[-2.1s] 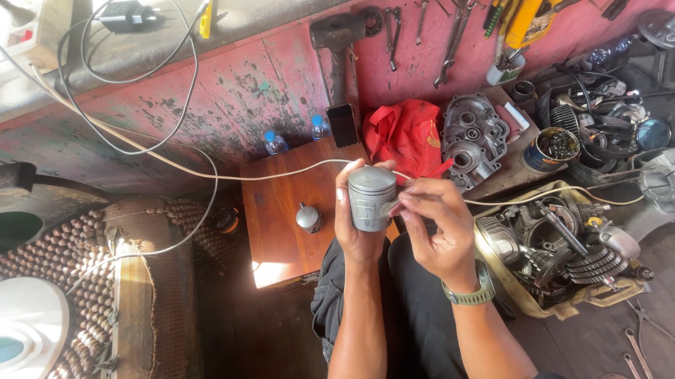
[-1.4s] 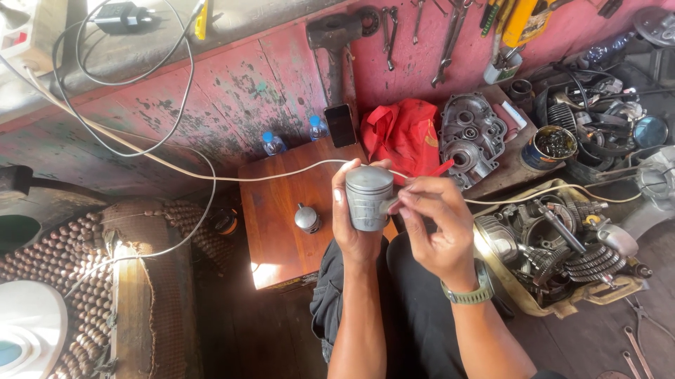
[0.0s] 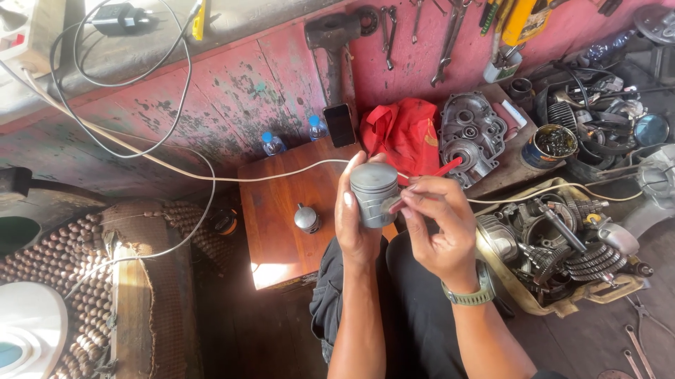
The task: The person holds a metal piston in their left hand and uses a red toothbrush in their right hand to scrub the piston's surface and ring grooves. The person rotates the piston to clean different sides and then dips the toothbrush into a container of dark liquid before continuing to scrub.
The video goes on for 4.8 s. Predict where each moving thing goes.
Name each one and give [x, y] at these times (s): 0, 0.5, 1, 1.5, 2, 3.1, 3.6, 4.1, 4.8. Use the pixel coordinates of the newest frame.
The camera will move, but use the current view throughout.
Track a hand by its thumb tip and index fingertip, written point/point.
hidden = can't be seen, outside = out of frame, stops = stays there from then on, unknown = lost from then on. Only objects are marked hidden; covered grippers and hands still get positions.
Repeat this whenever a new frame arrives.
left hand: [347, 197]/[359, 153] [355, 202]/[361, 156] [352, 206]/[357, 156] [364, 209]/[360, 154] [366, 208]/[359, 155] [362, 211]/[359, 156] [366, 212]/[361, 157] [359, 212]/[355, 156] [359, 212]/[356, 155]

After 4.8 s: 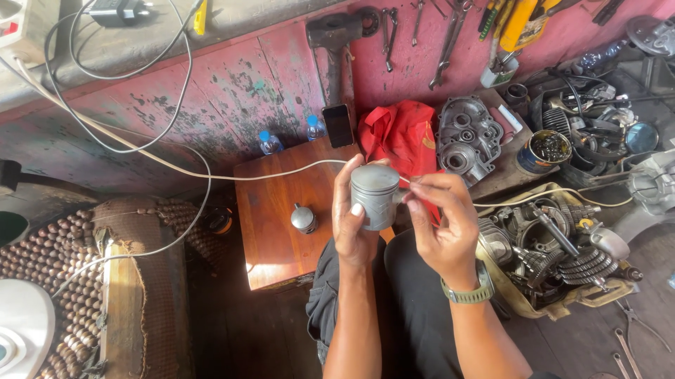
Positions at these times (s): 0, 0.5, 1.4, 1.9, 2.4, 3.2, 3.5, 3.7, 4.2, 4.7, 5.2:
grey metal piston: [373, 196] [377, 195] [381, 196] [380, 199] [383, 197] [376, 201] [376, 201] [380, 198] [378, 204] [386, 201] [380, 203]
small grey scrubbing piece: [401, 196] [400, 200] [398, 207] [411, 193] [403, 205] [409, 189] [407, 192] [403, 203] [412, 190] [414, 201] [414, 190]
left hand: [361, 212]/[358, 154] [362, 211]/[362, 155] [369, 212]/[368, 156] [367, 215]/[370, 156] [369, 213]/[371, 156] [359, 214]/[367, 155] [358, 215]/[368, 156] [363, 213]/[369, 156] stops

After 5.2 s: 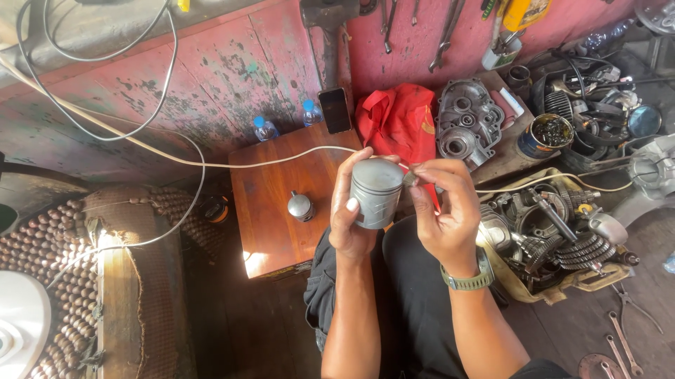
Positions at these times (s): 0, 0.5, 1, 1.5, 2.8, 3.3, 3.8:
grey metal piston: [376, 193] [377, 191] [370, 191] [365, 189] [365, 185] [365, 180] [365, 176]
small grey scrubbing piece: [410, 179] [402, 194] [401, 185] [386, 202] [387, 200] stops
left hand: [356, 208]/[369, 146] [359, 205]/[369, 146] [349, 205]/[362, 143] [345, 203]/[356, 143] [346, 197]/[352, 142] [348, 195]/[345, 141] [354, 190]/[343, 140]
right hand: [412, 182]/[416, 173] [404, 194]/[406, 184] [406, 184]/[405, 175] [392, 200]/[386, 190] [394, 199]/[387, 188] [395, 194]/[388, 182] [397, 191]/[389, 180]

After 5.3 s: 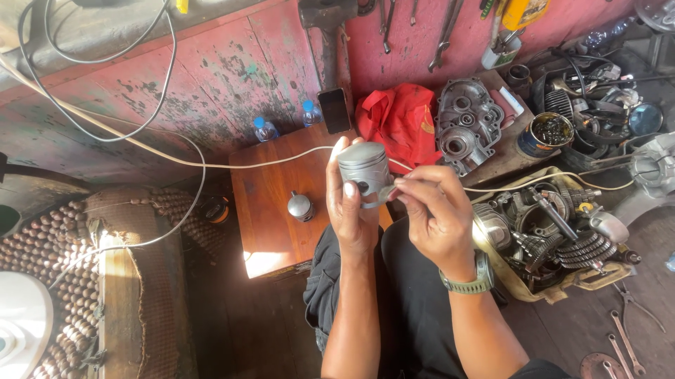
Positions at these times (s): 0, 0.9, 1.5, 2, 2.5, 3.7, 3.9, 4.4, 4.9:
small grey scrubbing piece: [386, 193] [379, 200] [383, 198] [388, 191] [383, 198] [384, 198] [389, 192] [376, 204] [387, 192]
left hand: [351, 187]/[341, 141] [333, 189]/[338, 144] [339, 185]/[338, 144] [335, 192]/[335, 144] [340, 189]/[340, 144] [343, 189]/[343, 147] stops
right hand: [399, 189]/[392, 181] [390, 197]/[382, 191] [392, 195]/[386, 188] [398, 186]/[393, 179] [390, 196]/[383, 189] [396, 195]/[385, 186] [400, 188]/[392, 179] [388, 201]/[381, 192] [397, 187]/[390, 178]

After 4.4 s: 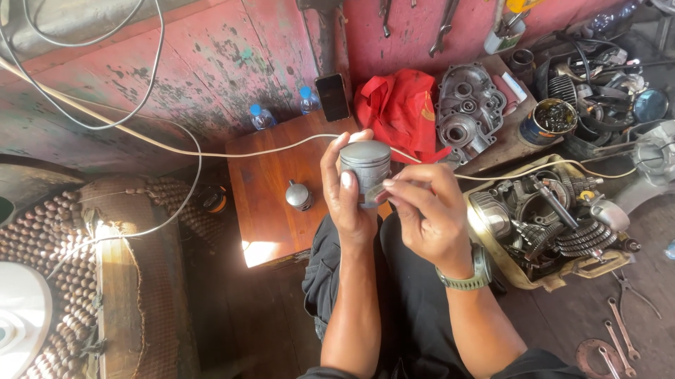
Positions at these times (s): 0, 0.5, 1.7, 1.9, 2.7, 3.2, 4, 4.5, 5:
small grey scrubbing piece: [376, 194] [387, 182] [389, 186] [383, 189] [384, 190] [394, 180] [385, 194] [404, 174] [388, 192]
left hand: [346, 176]/[343, 134] [344, 178]/[341, 135] [353, 178]/[349, 136] [344, 179]/[352, 136] [334, 181]/[351, 137] [336, 181]/[350, 137] [346, 180]/[361, 139] stops
right hand: [389, 191]/[381, 181] [398, 176]/[390, 167] [399, 181]/[391, 173] [396, 185]/[389, 176] [396, 186]/[389, 177] [403, 180]/[402, 169] [389, 195]/[391, 182] [407, 178]/[410, 164] [390, 195]/[393, 180]

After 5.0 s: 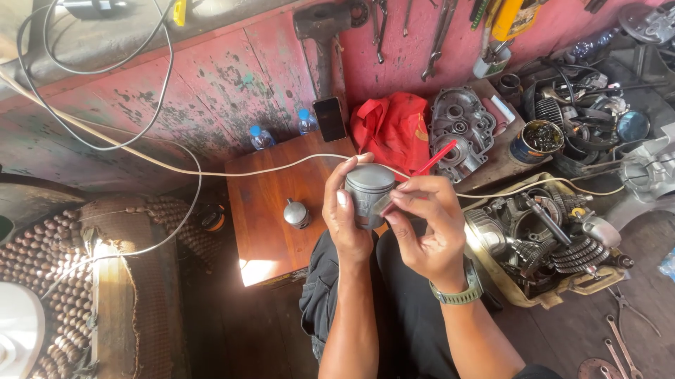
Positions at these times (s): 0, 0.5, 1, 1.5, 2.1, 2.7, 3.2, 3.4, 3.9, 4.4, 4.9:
small grey scrubbing piece: [383, 206] [395, 191] [387, 201] [392, 197] [387, 203] [387, 203] [395, 191] [383, 207] [396, 188] [382, 204] [393, 188]
right hand: [385, 209]/[387, 196] [397, 194]/[401, 182] [388, 203]/[393, 191] [393, 200]/[399, 187] [388, 205]/[394, 193] [390, 206]/[391, 192] [400, 193]/[401, 181] [386, 208]/[388, 193] [399, 194]/[398, 181] [386, 204]/[387, 191] [396, 190]/[395, 179]

